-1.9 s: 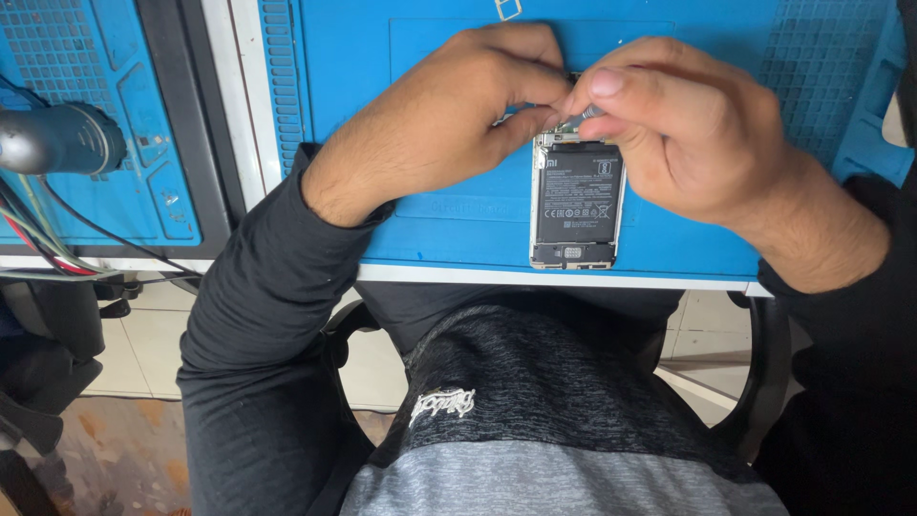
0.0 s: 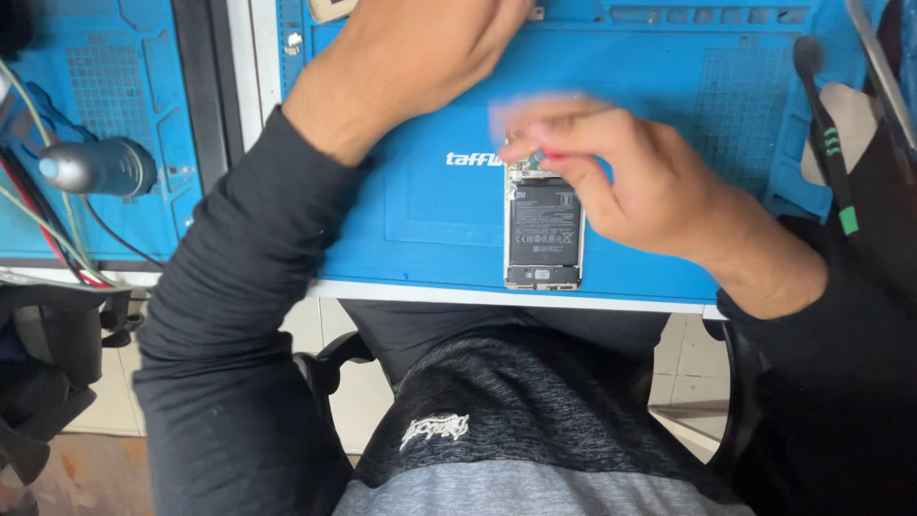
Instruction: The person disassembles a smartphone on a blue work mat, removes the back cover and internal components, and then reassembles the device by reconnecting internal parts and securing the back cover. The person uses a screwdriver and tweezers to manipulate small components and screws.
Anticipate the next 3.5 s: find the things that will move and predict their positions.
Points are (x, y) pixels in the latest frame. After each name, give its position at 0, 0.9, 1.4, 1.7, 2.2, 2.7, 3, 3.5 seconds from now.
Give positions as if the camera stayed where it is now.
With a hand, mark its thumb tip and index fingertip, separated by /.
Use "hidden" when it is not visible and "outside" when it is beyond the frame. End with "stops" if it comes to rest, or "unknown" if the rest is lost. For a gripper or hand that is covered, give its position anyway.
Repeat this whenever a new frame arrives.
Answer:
silver screwdriver with red cap: (545, 153) (666, 48) (666, 53) (660, 53) (662, 91) (622, 128) (620, 130) hidden
right hand: (526, 169)/(558, 124) (654, 90)/(733, 7) (654, 83)/(757, 3) (657, 76)/outside (637, 103)/(699, 21) (613, 146)/(636, 75) (610, 149)/(630, 86) (618, 168)/(610, 167)

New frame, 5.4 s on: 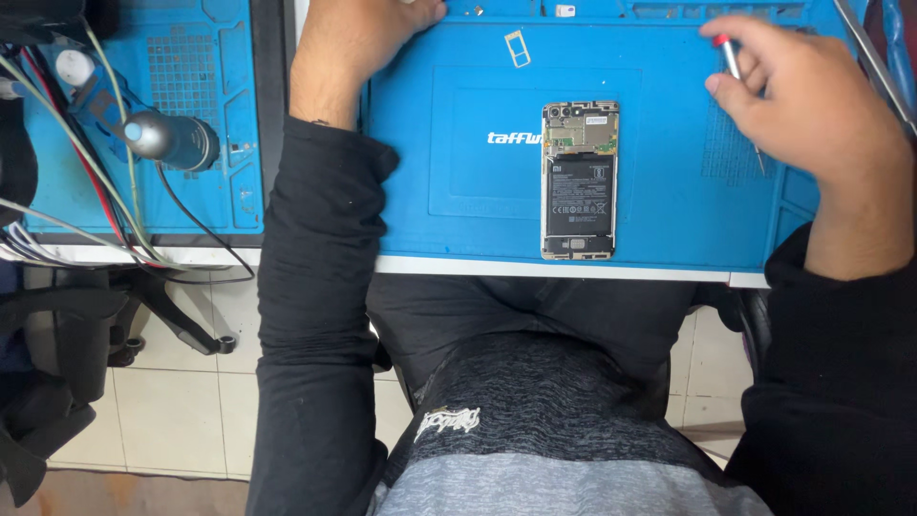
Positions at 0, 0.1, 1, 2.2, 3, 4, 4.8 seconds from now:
white smartphone: (579, 181) (579, 181) (604, 190) (555, 186) (569, 123) (590, 100) (605, 171)
gold phone back cover: hidden hidden hidden (574, 105) (554, 69) (594, 59) hidden
right hand: (716, 88)/(719, 35) (719, 86)/(723, 38) (603, 248)/(626, 158) (570, 224)/(554, 185) (568, 175)/(560, 79) (675, 84)/(658, 62) (660, 181)/(652, 143)

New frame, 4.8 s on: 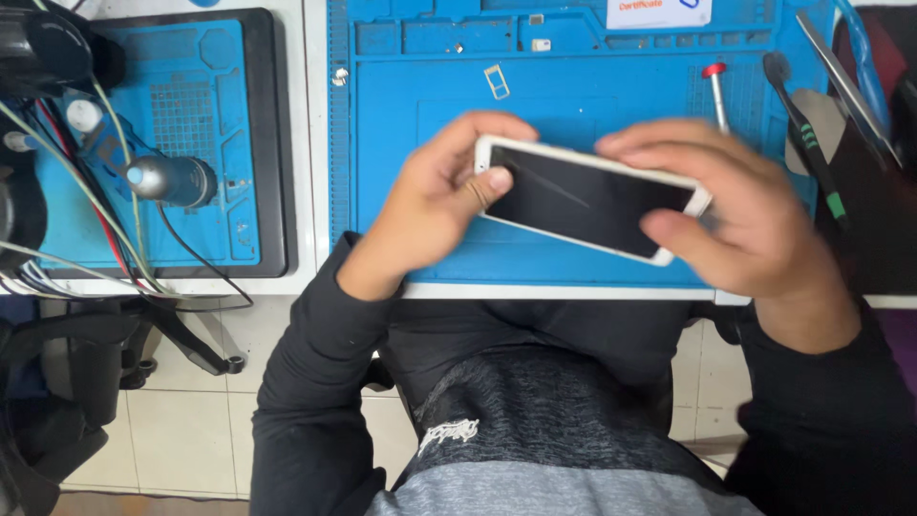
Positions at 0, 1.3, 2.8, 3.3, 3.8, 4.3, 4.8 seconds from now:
white smartphone: (587, 199) (606, 240) (546, 223) (576, 243) (578, 240) (575, 245) (564, 209)
gold phone back cover: hidden (606, 248) (545, 231) (572, 255) (576, 246) (574, 253) (564, 216)
left hand: (508, 180)/(527, 148) (584, 254)/(582, 226) (552, 242)/(533, 231) (571, 262)/(559, 235) (558, 253)/(556, 229) (577, 252)/(562, 234) (517, 227)/(503, 212)
right hand: (634, 214)/(624, 178) (621, 235)/(622, 223) (575, 223)/(569, 213) (585, 221)/(575, 214) (608, 216)/(596, 209) (593, 245)/(593, 226) (658, 225)/(642, 190)

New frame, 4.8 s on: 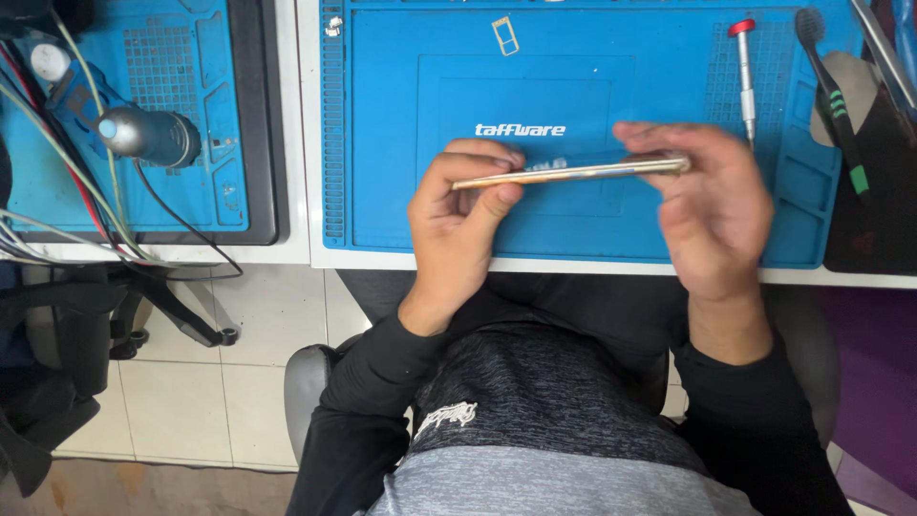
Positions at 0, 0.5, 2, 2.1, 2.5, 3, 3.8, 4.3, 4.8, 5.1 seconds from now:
white smartphone: (570, 171) (583, 146) (608, 126) (608, 126) (608, 126) (608, 126) (608, 126) (606, 134) (610, 110) (633, 66)
long SIM tray frame: (504, 36) (504, 36) outside outside outside outside (541, 9) (529, 25) outside (531, 18)
small white SIM card: hidden hidden outside outside outside (575, 8) (561, 16) (547, 28) outside (552, 20)
left hand: (519, 189)/(504, 172) (563, 212)/(540, 216) outside outside outside (534, 7)/outside (544, 27)/(546, 9) (541, 42)/(544, 22) (523, 13)/outside (539, 35)/(544, 23)
right hand: (675, 183)/(657, 146) (638, 176)/(656, 94) unknown

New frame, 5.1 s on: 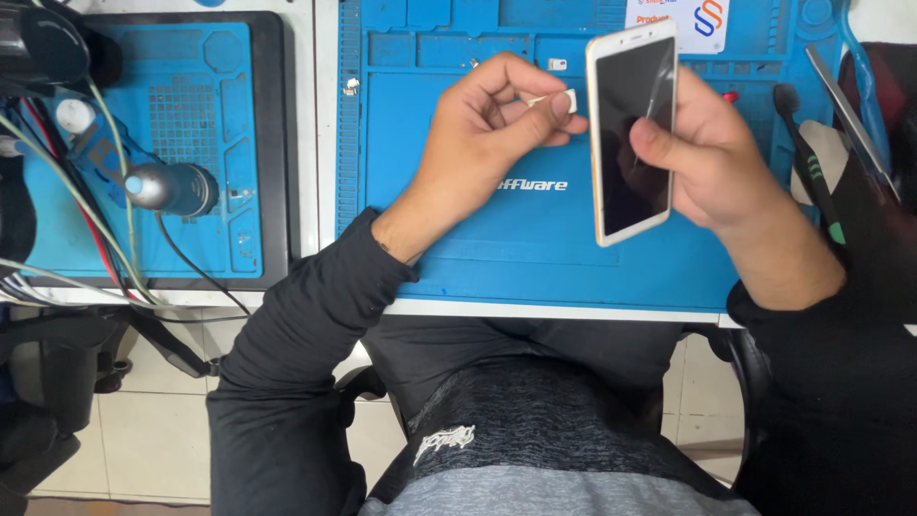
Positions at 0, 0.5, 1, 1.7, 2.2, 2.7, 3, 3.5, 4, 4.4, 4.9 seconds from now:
white smartphone: (632, 132) (625, 155) (623, 143) (610, 166) (693, 105) (675, 111) (673, 109) (624, 134) (652, 135) (658, 133) (640, 136)
small tray with white card: (557, 64) (557, 64) (557, 64) (557, 64) (557, 64) (553, 70) (569, 89) (603, 130) (580, 78) (598, 111) hidden
left hand: (555, 107)/(558, 96) (553, 105)/(562, 98) (554, 109)/(558, 102) (564, 121)/(583, 83) (544, 70)/(544, 54) (543, 66)/(544, 66) (535, 56)/(552, 49) (601, 116)/(596, 106) (576, 91)/(580, 81) (581, 115)/(592, 106) (573, 120)/(565, 70)
right hand: (640, 130)/(615, 77) (633, 146)/(594, 103) (613, 149)/(617, 99) (611, 168)/(596, 112) (698, 82)/(689, 25) (682, 93)/(679, 44) (682, 92)/(689, 43) (605, 141)/(598, 126) (645, 132)/(676, 38) (643, 134)/(686, 14) (616, 142)/(693, 29)

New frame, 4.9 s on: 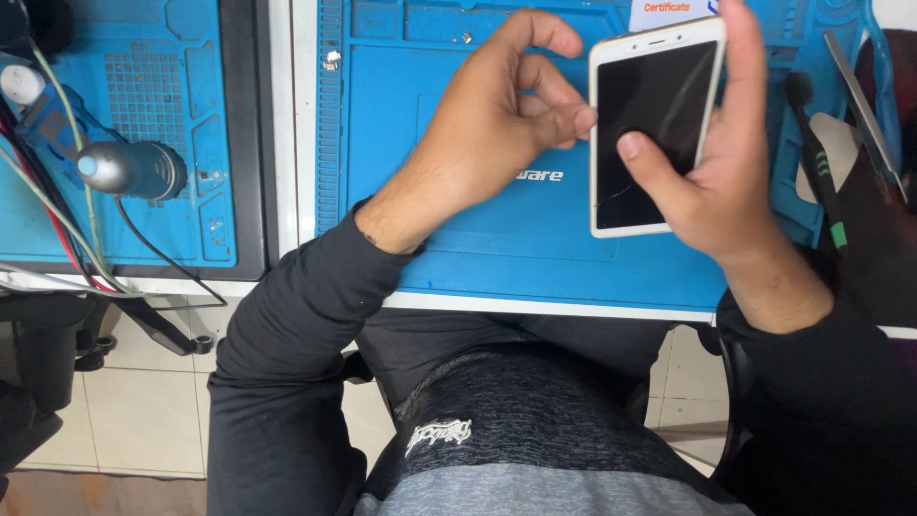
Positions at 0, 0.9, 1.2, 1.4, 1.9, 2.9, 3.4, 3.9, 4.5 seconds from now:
white smartphone: (653, 129) (594, 126) (591, 117) (591, 117) (580, 119) (570, 124) (581, 127) (608, 209) (603, 244)
black and green toothbrush: (821, 163) (821, 163) (806, 162) outside hidden hidden hidden hidden hidden
metal tweezers: (860, 100) (860, 100) (860, 100) (860, 100) (868, 56) hidden hidden hidden hidden
blue-handled tool: (887, 89) (887, 89) (887, 89) (887, 89) (855, 65) hidden hidden hidden hidden
left hand: (582, 113)/(575, 55) (590, 108)/(603, 50) (585, 99)/(603, 37) (584, 101)/(604, 36) (575, 101)/(596, 37) (564, 106)/(586, 50) (569, 120)/(585, 46) (590, 186)/(605, 115) (577, 214)/(596, 145)
right hand: (629, 137)/(725, 12) (704, 114)/(743, 36) (806, 178)/(830, 157) (893, 114)/outside (829, 83)/(871, 70) outside (838, 170)/outside (578, 242)/(664, 113) (681, 177)/(677, 139)

